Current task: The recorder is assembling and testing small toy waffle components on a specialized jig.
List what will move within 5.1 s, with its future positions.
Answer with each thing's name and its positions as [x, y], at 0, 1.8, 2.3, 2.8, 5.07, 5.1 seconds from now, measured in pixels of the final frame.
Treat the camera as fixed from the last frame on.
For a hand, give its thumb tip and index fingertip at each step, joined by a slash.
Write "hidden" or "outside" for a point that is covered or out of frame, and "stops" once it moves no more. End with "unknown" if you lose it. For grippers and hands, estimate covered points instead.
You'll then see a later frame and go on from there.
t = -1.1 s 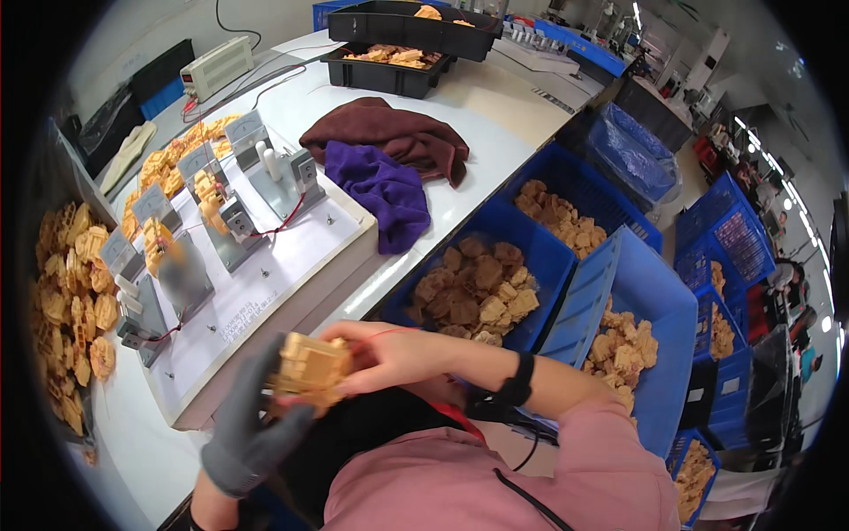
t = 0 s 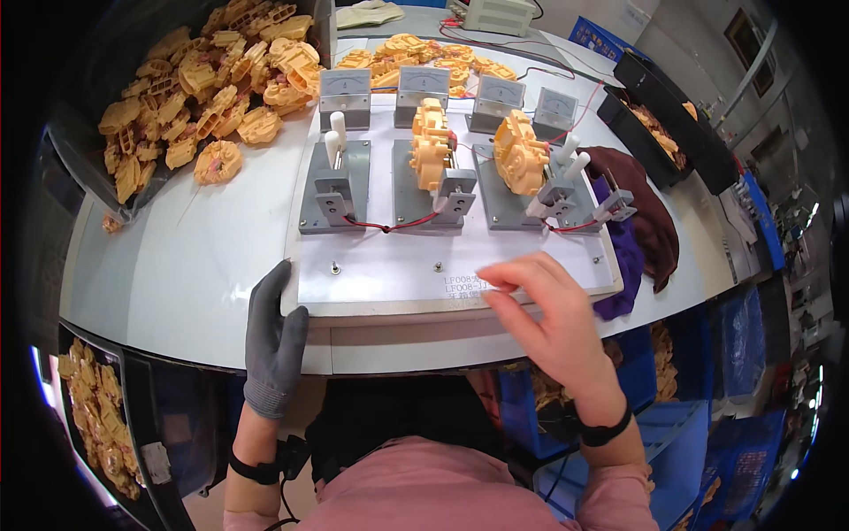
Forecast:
right hand: [489, 299]/[491, 285] [446, 277]/[451, 265] [446, 276]/[450, 265] unknown

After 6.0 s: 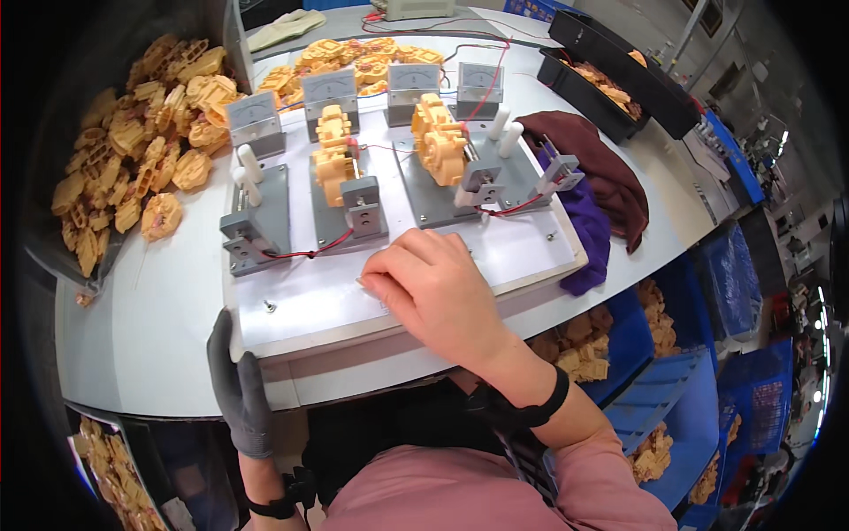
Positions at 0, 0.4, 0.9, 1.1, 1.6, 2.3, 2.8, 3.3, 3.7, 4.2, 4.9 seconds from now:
yellow plastic gearbox: [333, 154] [333, 154] [333, 154] [333, 154] [430, 268] [520, 370] hidden hidden hidden hidden hidden
left hand: [243, 355]/[222, 316] [229, 343]/[190, 286] [276, 210]/[307, 94] [295, 197]/[348, 99] [336, 184]/[358, 163] [428, 419]/[425, 331] [211, 341]/[208, 319] [223, 348]/[225, 327] unknown
right hand: [372, 281]/[376, 274] [380, 274]/[394, 247] [366, 261]/[387, 201] [357, 260]/[379, 195] [351, 259]/[358, 219] [514, 392]/[515, 349] [658, 303]/[661, 300] [479, 264]/[483, 254] [473, 257]/[479, 253] stops

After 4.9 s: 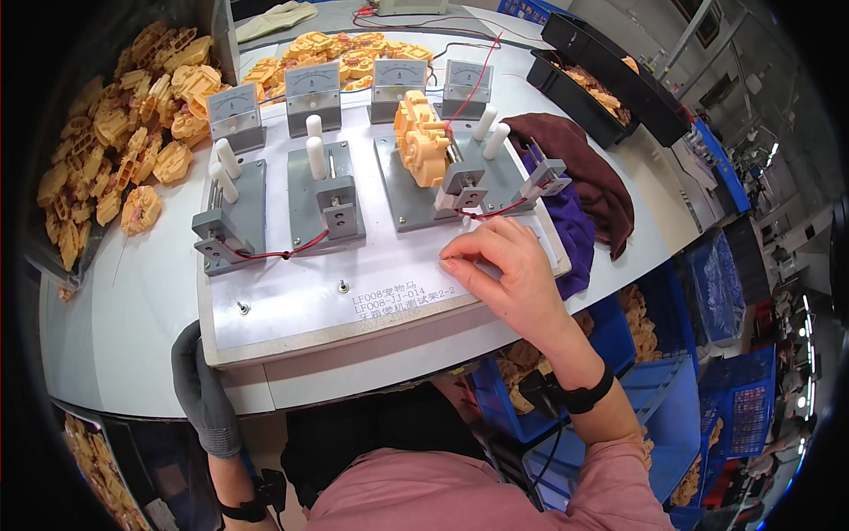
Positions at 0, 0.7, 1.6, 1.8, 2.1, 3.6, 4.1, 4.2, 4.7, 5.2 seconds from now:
yellow plastic gearbox: [421, 139] [421, 139] [137, 308] [100, 349] [77, 383] outside stops
yellow plastic gearbox with red wire: [141, 210] [141, 210] [141, 210] [141, 210] [141, 210] [114, 348] [154, 339] [152, 337] [148, 308] [136, 280]
left hand: [199, 347]/[200, 325] [198, 345]/[199, 323] [471, 129]/[475, 104] [434, 77]/[447, 53] [90, 397]/[70, 360] [89, 347]/[101, 315] [124, 338]/[140, 312] [127, 340]/[137, 310] [116, 312]/[144, 280] [100, 283]/[149, 246]
right hand: [454, 265]/[455, 256] [448, 271]/[455, 250] [483, 219]/[490, 193] [484, 208]/[485, 180] [485, 212]/[486, 181] [420, 280]/[415, 239] [270, 285]/[275, 215] [267, 283]/[272, 216] [260, 273]/[264, 216] [251, 284]/[245, 218]

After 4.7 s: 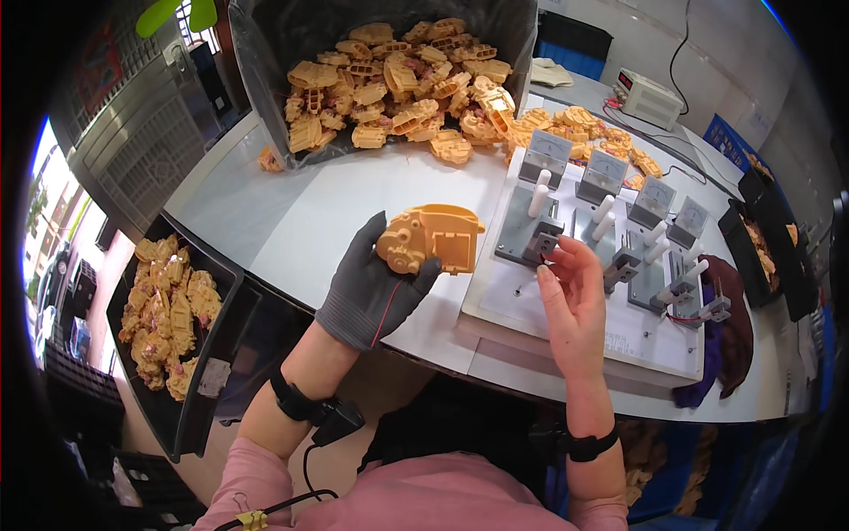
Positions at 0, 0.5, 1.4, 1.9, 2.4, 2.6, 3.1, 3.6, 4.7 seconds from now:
yellow plastic gearbox with red wire: [430, 239] [439, 214] [519, 158] [530, 177] [540, 195] stops
left hand: [379, 219]/[421, 217] [383, 188]/[442, 198] [477, 158]/[496, 147] unknown
right hand: [542, 275]/[561, 241] [533, 278]/[548, 234] [488, 262]/[501, 230] [482, 258]/[495, 233] [506, 276]/[518, 260] [508, 301]/[514, 302] [514, 292]/[519, 290] [540, 286]/[536, 276] [563, 273]/[568, 245]

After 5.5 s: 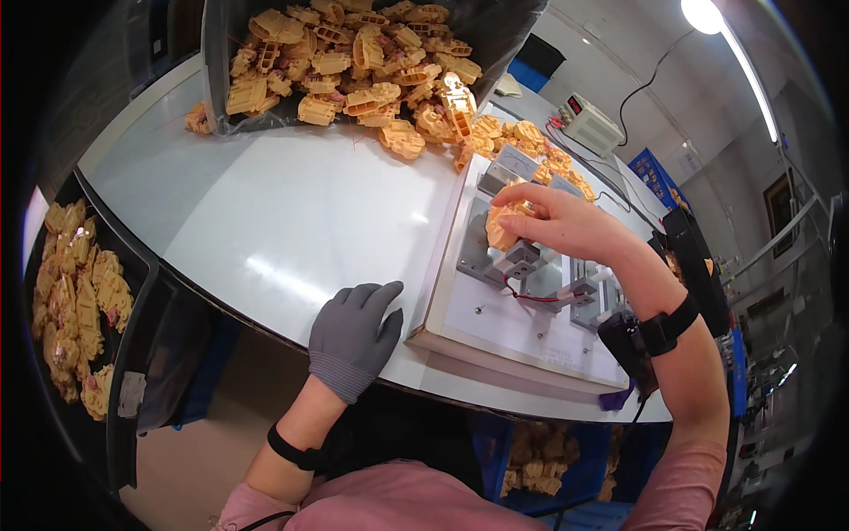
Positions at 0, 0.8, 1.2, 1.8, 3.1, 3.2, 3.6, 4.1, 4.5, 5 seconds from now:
yellow gearbox with pink gear: [199, 119] [199, 119] [199, 119] [206, 113] [340, 155] stops
large plastic-lined bin of yellow parts: [352, 46] [352, 46] [352, 46] [352, 46] [352, 46] [352, 46] [360, 20] [343, 20] stops
left hand: [395, 313]/[396, 287] [340, 185]/[333, 142] [280, 179]/[267, 142] [209, 152]/[195, 109] [248, 91]/[254, 113] [254, 101]/[261, 121] [246, 119]/[221, 130] [248, 94]/[218, 106] [281, 87]/[225, 97] [291, 90]/[225, 92]
right hand: [509, 220]/[505, 207] [528, 360]/[530, 352] [533, 363]/[533, 359] [540, 359]/[535, 349] [645, 189]/[636, 160] [609, 95]/[602, 68] outside outside outside outside

